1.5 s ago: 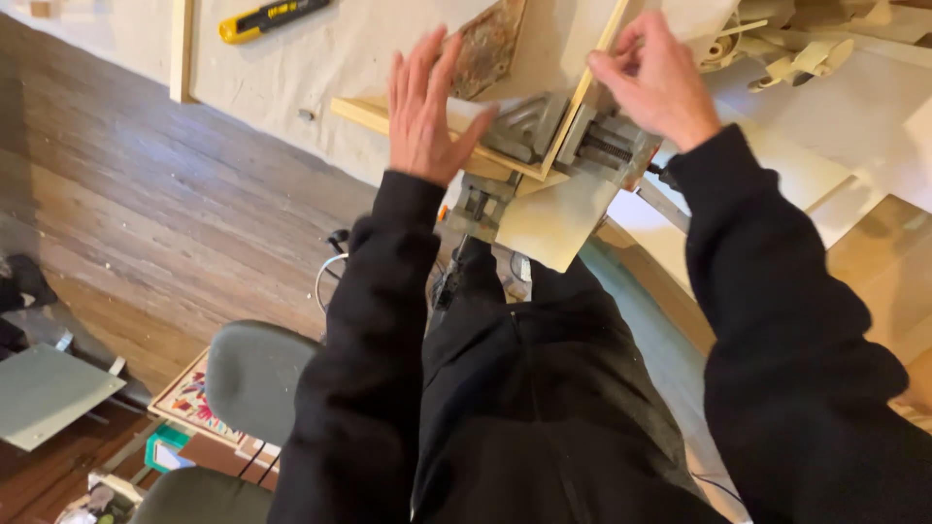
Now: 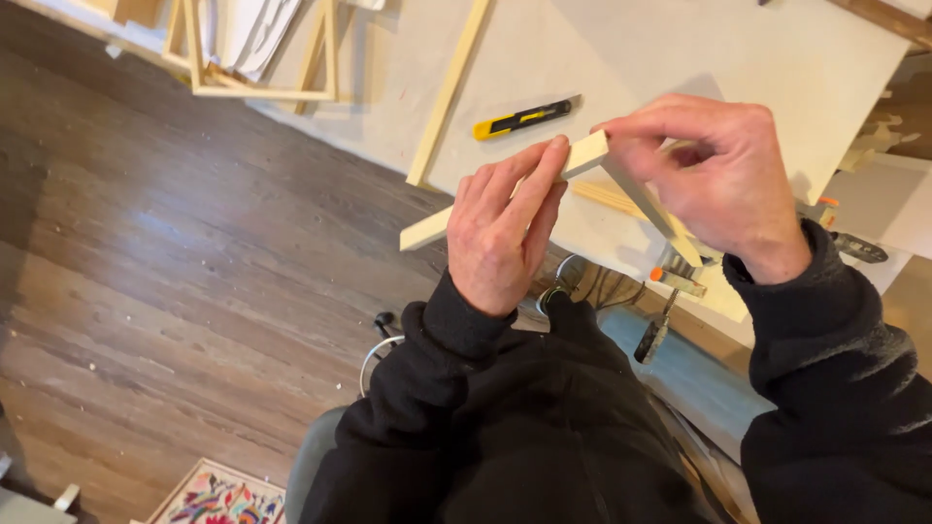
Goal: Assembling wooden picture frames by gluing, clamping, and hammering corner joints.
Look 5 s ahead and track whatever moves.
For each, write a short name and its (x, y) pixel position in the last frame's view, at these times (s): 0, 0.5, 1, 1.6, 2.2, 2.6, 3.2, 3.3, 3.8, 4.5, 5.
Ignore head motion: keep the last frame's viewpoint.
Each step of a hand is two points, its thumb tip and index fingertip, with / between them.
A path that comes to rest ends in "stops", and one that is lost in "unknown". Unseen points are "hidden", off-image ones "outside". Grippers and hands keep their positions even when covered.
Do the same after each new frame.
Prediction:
L-shaped wooden frame half: (594, 151) (453, 144) (425, 97) (427, 101) (493, 30) stops
yellow and black utility knife: (524, 119) (524, 119) (524, 119) (596, 157) (781, 301) (749, 283) (778, 278) (765, 280) (753, 296) (826, 288) (723, 267)
left hand: (561, 190)/(562, 137) (362, 204)/(338, 184) (390, 185)/(370, 178) (394, 196)/(372, 179) (690, 244)/(717, 213) (694, 237)/(726, 209) (690, 237)/(722, 211) (690, 238)/(720, 212) (687, 239)/(719, 214) (717, 250)/(739, 212) (625, 265)/(624, 274)
right hand: (615, 151)/(607, 137) (566, 186)/(558, 148) (554, 165)/(559, 170) (585, 160)/(592, 137) (763, 266)/(788, 259) (751, 258)/(764, 238) (755, 257)/(764, 239) (752, 256)/(762, 240) (747, 272)/(755, 253) (785, 268)/(787, 259) (684, 275)/(680, 266)

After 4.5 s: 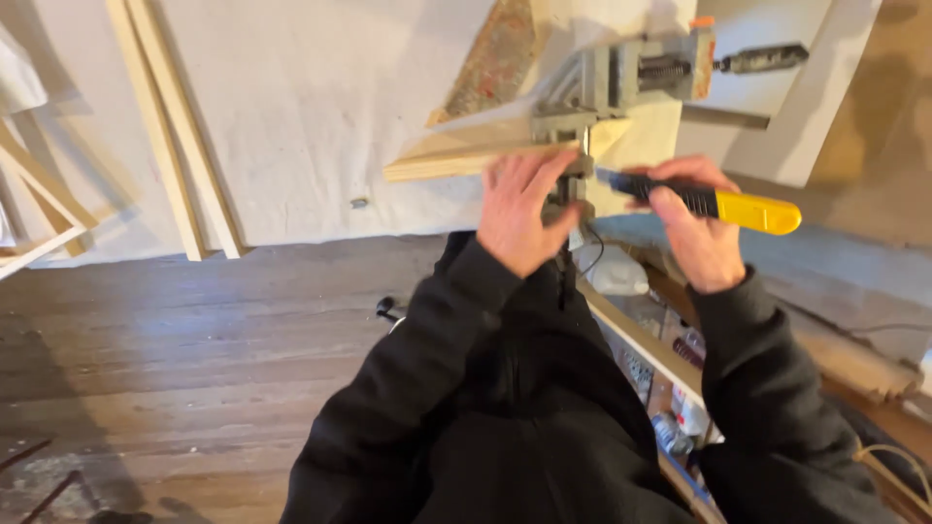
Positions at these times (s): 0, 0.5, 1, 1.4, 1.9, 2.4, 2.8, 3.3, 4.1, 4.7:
L-shaped wooden frame half: (186, 128) (186, 128) (186, 128) (206, 102) (190, 289) (106, 511) (150, 513) outside stops
yellow and black utility knife: (706, 202) (557, 269) (320, 190) (320, 161) (310, 170) stops
white glue bottle with brown nozzle: hidden hidden hidden hidden outside (210, 6) (300, 156) (314, 283) (323, 312) (358, 276)
left hand: (576, 201)/(575, 152) (461, 308)/(470, 309) (272, 280)/(258, 276) (256, 159)/(217, 132) (226, 312)/(186, 283) (199, 398)/(164, 390) (279, 387)/(229, 378) (288, 413)/(235, 406) stops
right hand: (656, 192)/(657, 174) (532, 282)/(526, 268) (355, 203)/(325, 179) (333, 152)/(301, 130) outside outside (284, 179)/(278, 77) (275, 346)/(293, 172) (272, 396)/(312, 183) (305, 349)/(370, 133)

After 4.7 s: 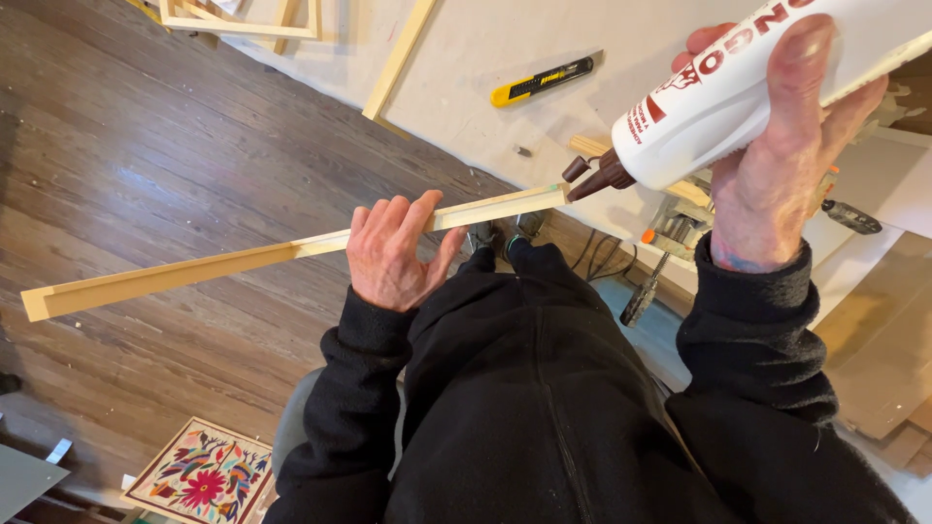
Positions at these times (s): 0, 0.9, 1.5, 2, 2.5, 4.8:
L-shaped wooden frame half: (399, 55) (399, 55) (399, 55) (399, 55) (399, 55) (427, 15)
L-shaped wooden frame half: (315, 245) (349, 241) (447, 207) (449, 207) (449, 207) (464, 32)
white glue bottle with brown nozzle: (757, 82) (697, 72) (502, 80) (495, 86) (503, 85) hidden
left hand: (463, 226)/(437, 194) (502, 214)/(479, 192) (590, 193)/(568, 178) (591, 198)/(572, 171) (591, 196)/(572, 171) (400, 31)/outside
right hand: (790, 69)/(809, 16) (806, 87)/(746, 10) (601, 81)/(521, 25) (568, 76)/(523, 19) (573, 68)/(532, 16) unknown

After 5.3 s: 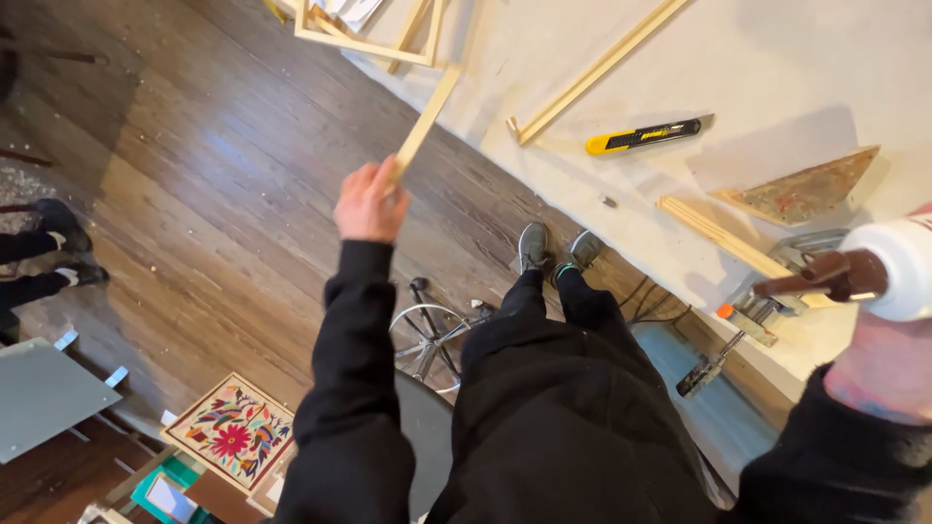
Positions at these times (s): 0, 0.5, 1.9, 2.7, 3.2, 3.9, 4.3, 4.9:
L-shaped wooden frame half: (422, 128) (335, 258) (403, 302) (426, 318) (509, 295) (511, 294) (497, 309) (387, 299)
white glue bottle with brown nozzle: (896, 269) (835, 229) (845, 209) (773, 186) (668, 166) (676, 167) (823, 102) outside
left hand: (397, 186)/(394, 160) (359, 240)/(355, 238) (490, 266)/(441, 291) (576, 277)/(538, 284) (658, 300)/(607, 296) (661, 303)/(611, 294) (639, 309)/(600, 294) (513, 300)/(497, 269)
right hand: outside/(884, 246) outside/(881, 193) outside/(898, 160) (857, 196)/(791, 112) (780, 200)/(701, 136) (773, 191)/(726, 114) outside/(912, 31) outside

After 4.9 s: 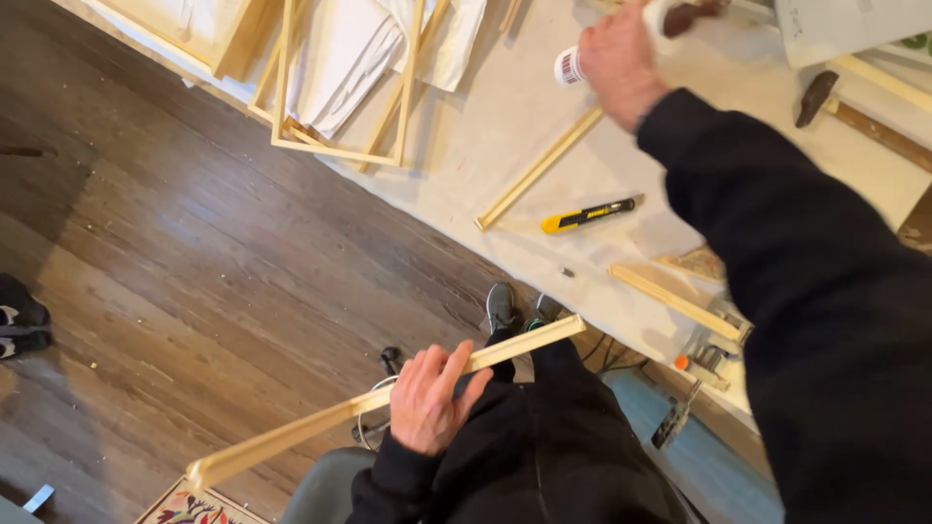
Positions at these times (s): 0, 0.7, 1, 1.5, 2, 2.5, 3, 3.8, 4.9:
L-shaped wooden frame half: (371, 400) (331, 382) (349, 368) (366, 361) (366, 361) (366, 362) (365, 364) stops
white glue bottle with brown nozzle: (623, 44) (574, 61) stops
left hand: (485, 370)/(467, 341) (449, 345)/(430, 322) (470, 348)/(458, 323) (486, 352)/(477, 325) (490, 354)/(478, 327) (491, 354)/(477, 328) (491, 356)/(478, 330) (488, 356)/(475, 330) (482, 351)/(469, 328)
right hand: (617, 68)/(605, 37) (552, 113)/(539, 105) (657, 326)/(634, 302) (662, 350)/(638, 329) (669, 352)/(648, 325) (678, 350)/(654, 327) (664, 350)/(642, 329) (676, 353)/(651, 333) (681, 363)/(653, 339)

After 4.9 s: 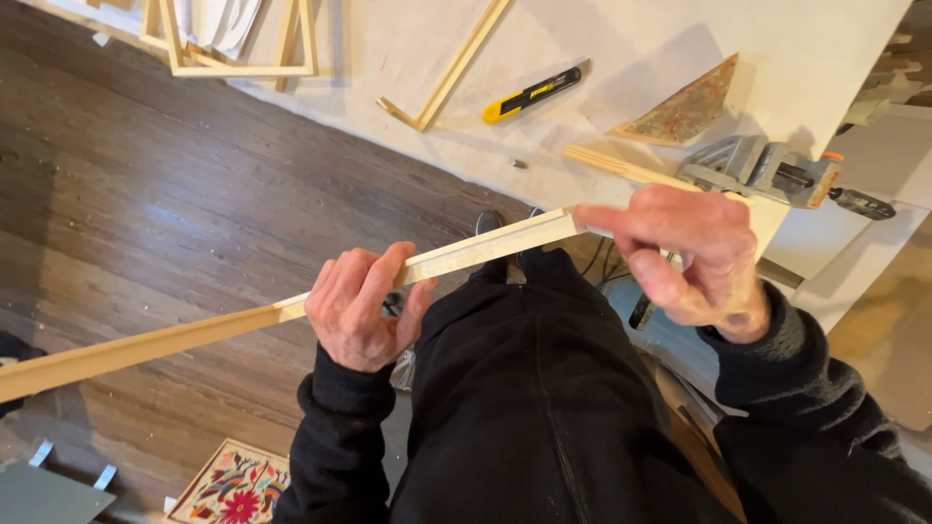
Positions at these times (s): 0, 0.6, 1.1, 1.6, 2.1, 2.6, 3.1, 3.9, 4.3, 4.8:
L-shaped wooden frame half: (288, 309) (262, 313) (248, 282) (343, 282) (363, 307) (357, 296) (357, 295) stops
left hand: (428, 272)/(406, 249) (399, 268)/(380, 245) outside outside/(64, 278) (493, 272)/(521, 220) (484, 271)/(522, 219) stops
right hand: (642, 243)/(607, 222) (685, 220)/(631, 192) (591, 185)/(651, 22) (547, 225)/(644, 53) (524, 256)/(601, 126) (611, 241)/(591, 213) (620, 230)/(590, 212) (626, 237)/(592, 227) (645, 246)/(606, 238) (629, 245)/(593, 232)

